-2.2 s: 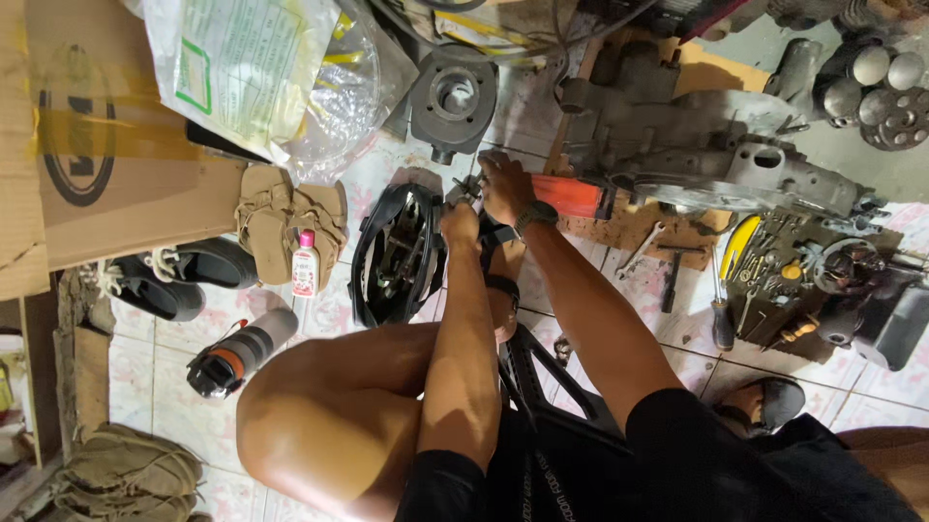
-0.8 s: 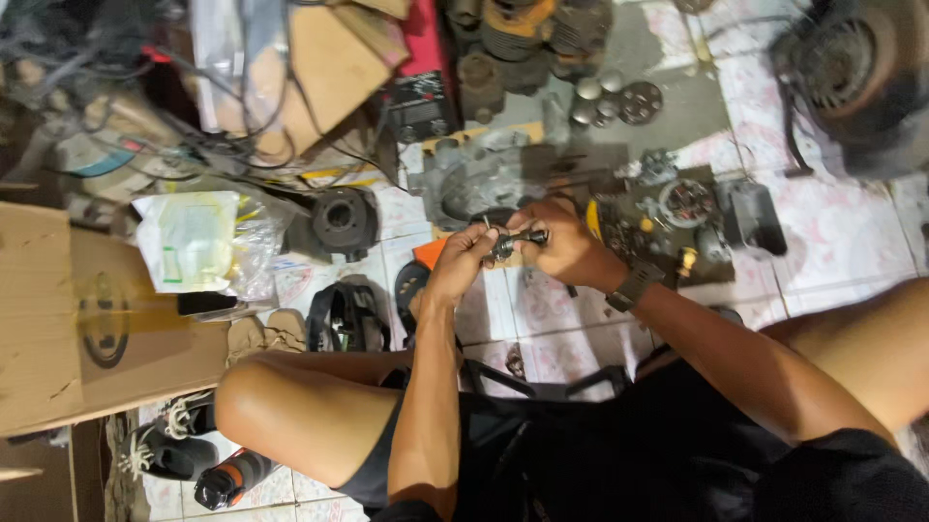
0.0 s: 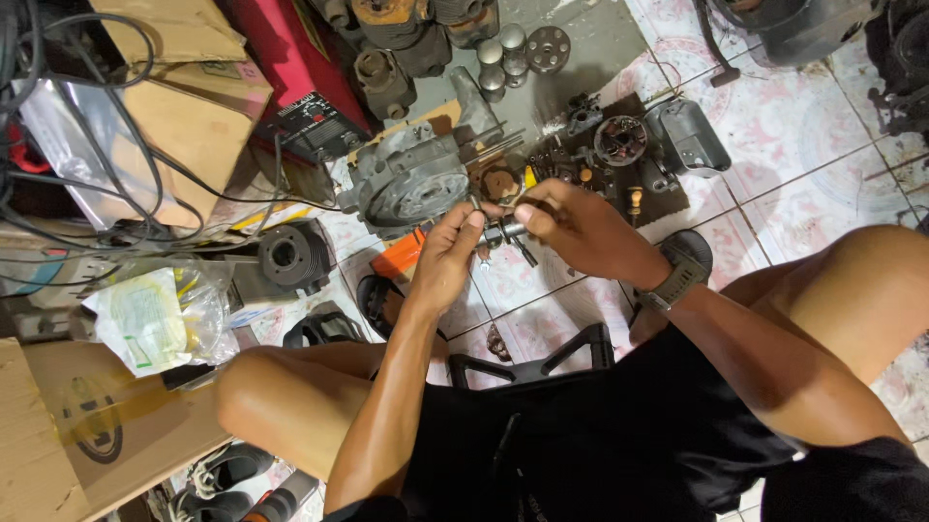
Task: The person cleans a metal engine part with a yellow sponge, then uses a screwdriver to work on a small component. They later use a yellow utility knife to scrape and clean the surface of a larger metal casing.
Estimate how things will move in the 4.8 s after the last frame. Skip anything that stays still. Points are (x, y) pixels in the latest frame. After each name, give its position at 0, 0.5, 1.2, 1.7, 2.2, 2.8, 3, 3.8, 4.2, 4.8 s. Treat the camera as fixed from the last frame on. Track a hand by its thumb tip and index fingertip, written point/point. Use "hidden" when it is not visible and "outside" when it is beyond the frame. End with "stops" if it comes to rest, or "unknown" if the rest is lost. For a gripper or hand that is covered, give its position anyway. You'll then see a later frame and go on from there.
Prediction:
small metal shaft assembly: (505, 229) (532, 243) (524, 235) (531, 235) (539, 226) (544, 227) (542, 226) (537, 226) stops
left hand: (477, 213)/(499, 208) (515, 232)/(527, 224) (505, 223)/(518, 217) (507, 224)/(515, 209) (503, 224)/(531, 235) (510, 232)/(535, 234) (519, 235)/(524, 220) (496, 226)/(524, 237) (496, 230)/(513, 220) (506, 238)/(522, 228)
right hand: (525, 210)/(518, 206) (543, 246)/(543, 208) (526, 250)/(528, 205) (546, 223)/(547, 220) (557, 203)/(561, 205) (562, 196)/(565, 207) (557, 199)/(567, 208) (563, 197)/(561, 213) (559, 201)/(559, 212) (559, 204)/(560, 214)

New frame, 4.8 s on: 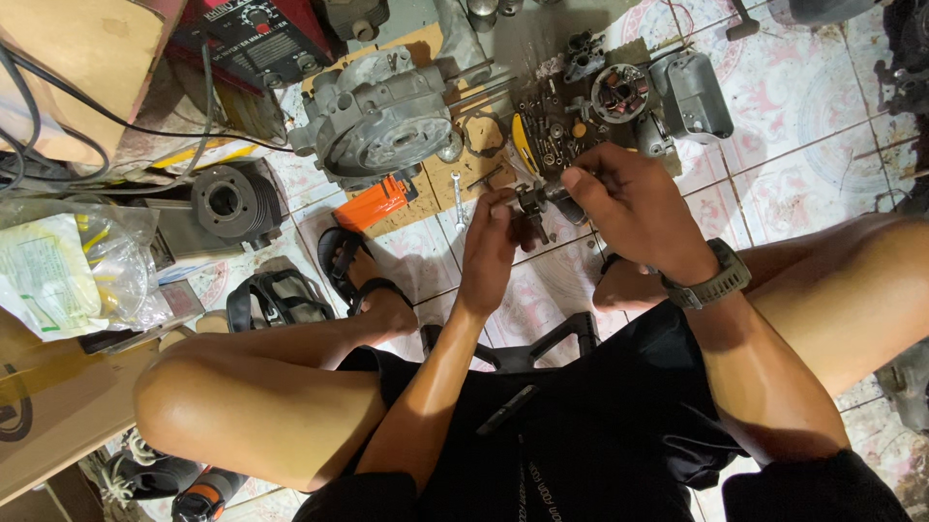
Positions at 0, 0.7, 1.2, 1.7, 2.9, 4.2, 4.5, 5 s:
small metal shaft assembly: (537, 196) (545, 203) (544, 200) (541, 199) (540, 199) (468, 217) stops
stubby yellow and black screwdriver: (626, 159) (626, 159) (626, 159) (626, 159) (626, 159) (626, 159) (621, 151) (614, 143)
left hand: (500, 208)/(518, 195) (511, 212)/(527, 221) (499, 201)/(527, 199) (499, 201)/(523, 221) (501, 205)/(522, 205) (453, 222)/(454, 221) (452, 217)/(452, 217) (455, 217)/(447, 217)
right hand: (574, 173)/(571, 184) (584, 165)/(579, 181) (581, 169)/(577, 184) (583, 165)/(576, 182) (580, 166)/(577, 180) (571, 198)/(573, 197) (619, 176)/(632, 171) (602, 153)/(621, 158)

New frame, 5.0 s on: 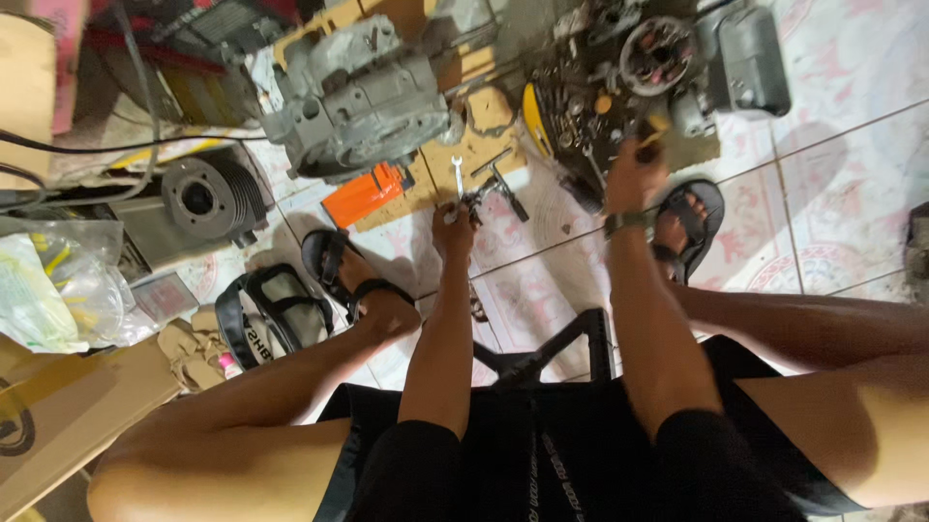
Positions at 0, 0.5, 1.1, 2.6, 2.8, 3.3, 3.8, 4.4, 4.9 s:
stubby yellow and black screwdriver: (652, 133) (488, 190) (355, 251) (315, 217) stops
large grey metal engine casing: (360, 100) (360, 100) (360, 100) (360, 100) (360, 100) (363, 102) (361, 99) (356, 98) (332, 113)
left hand: (461, 206)/(452, 204) (416, 220)/(438, 211) (348, 220)/(354, 219) (316, 218)/(321, 224) (330, 217)/(330, 217) (325, 210)/(330, 223) (328, 207)/(335, 225) (340, 213)/(324, 219) (321, 214)/(337, 223)
right hand: (633, 130)/(655, 135) (490, 193)/(510, 165) (352, 256)/(362, 240) (332, 216)/(335, 222) (323, 209)/(314, 202) (277, 189)/(266, 156) (288, 182)/(272, 158) (289, 178)/(276, 154) (265, 198)/(252, 175)

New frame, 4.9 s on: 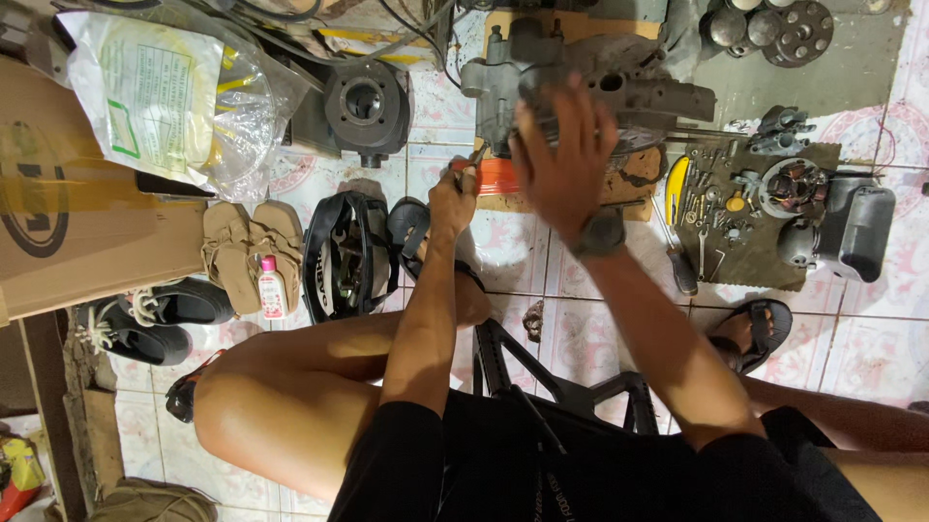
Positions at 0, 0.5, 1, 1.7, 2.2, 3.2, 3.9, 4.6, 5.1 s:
stubby yellow and black screwdriver: (470, 167) (475, 172) (471, 178) (472, 187) stops
left hand: (470, 169)/(468, 185) (475, 177)/(463, 181) (465, 179)/(451, 183) (469, 185)/(466, 189) (476, 181)/(469, 191) (475, 189)/(470, 191) (482, 197)/(468, 190) (472, 191)/(470, 192) (468, 188)/(470, 192)
right hand: (512, 129)/(523, 103) (480, 174)/(465, 176) (471, 169)/(468, 175) (474, 169)/(472, 175) (472, 171)/(469, 179) (476, 170)/(473, 179) (470, 172)/(474, 178) (474, 177)/(470, 184) (475, 173)/(473, 176)

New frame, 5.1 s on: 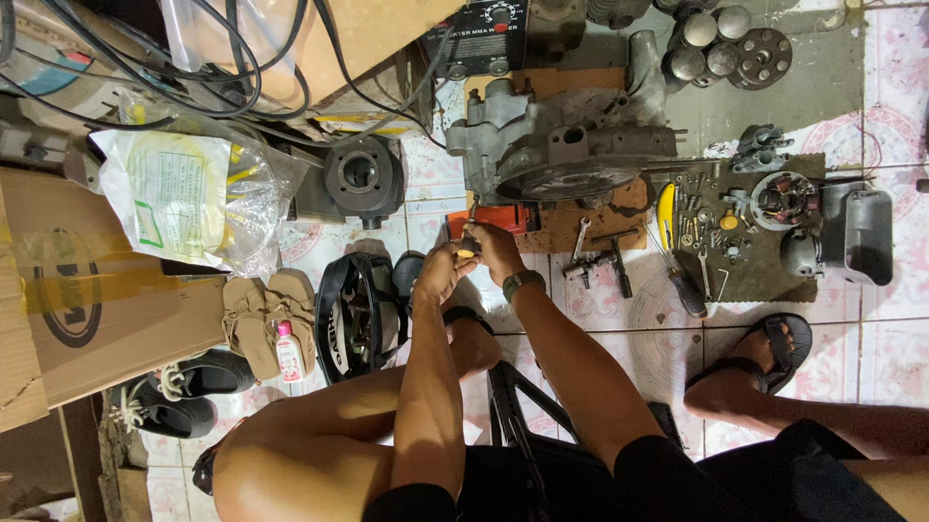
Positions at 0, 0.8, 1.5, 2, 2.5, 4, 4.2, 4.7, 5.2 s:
stubby yellow and black screwdriver: (467, 241) (467, 236) (465, 237) (467, 240) (467, 240) (467, 241) (468, 243) (468, 243) (489, 274)
left hand: (463, 237)/(466, 240) (472, 211)/(471, 207) (471, 210)/(473, 213) (479, 204)/(480, 199) (483, 204)/(483, 202) (482, 196)/(478, 202) (482, 199)/(478, 205) (479, 198)/(480, 209) (476, 225)/(478, 233)
right hand: (467, 223)/(466, 225) (461, 226)/(461, 229) (467, 229)/(465, 230) (462, 229)/(465, 232) (468, 229)/(467, 232) (462, 226)/(465, 232) (465, 226)/(465, 232) (460, 228)/(465, 233) (484, 263)/(489, 263)

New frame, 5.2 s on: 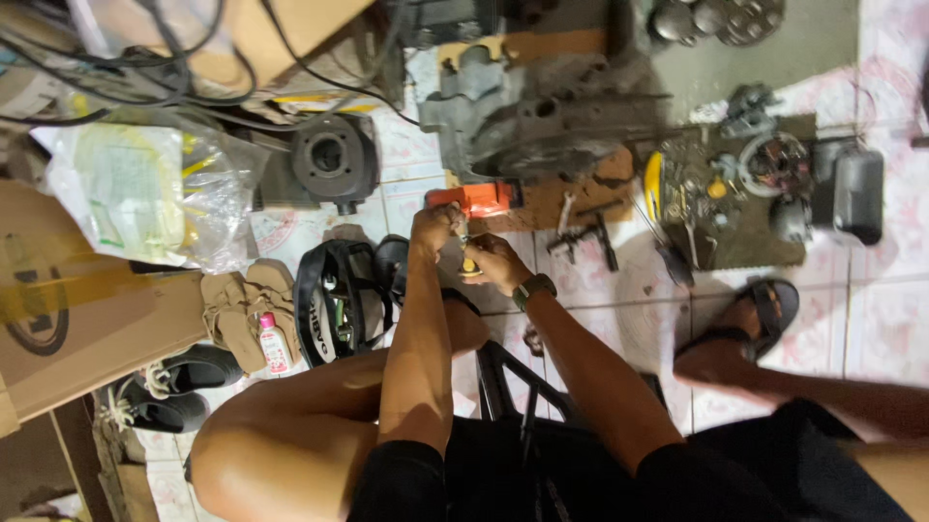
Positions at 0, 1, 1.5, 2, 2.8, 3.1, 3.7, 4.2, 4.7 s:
stubby yellow and black screwdriver: (467, 257) (726, 255) (715, 243) (705, 233) (732, 241) (736, 190) (703, 122) (753, 127) (646, 244)
left hand: (452, 206)/(455, 214) (692, 235)/(703, 225) (670, 255)/(686, 246) (659, 266)/(670, 250) (653, 257)/(663, 244) (660, 241)/(671, 229) (645, 197)/(656, 189) (629, 194)/(646, 184) (604, 228)/(601, 243)
right hand: (459, 247)/(465, 246) (710, 246)/(707, 253) (707, 241)/(711, 246) (697, 234)/(702, 236) (712, 231)/(728, 237) (724, 189)/(731, 186) (699, 120)/(702, 125) (737, 120)/(745, 141) (637, 256)/(652, 243)

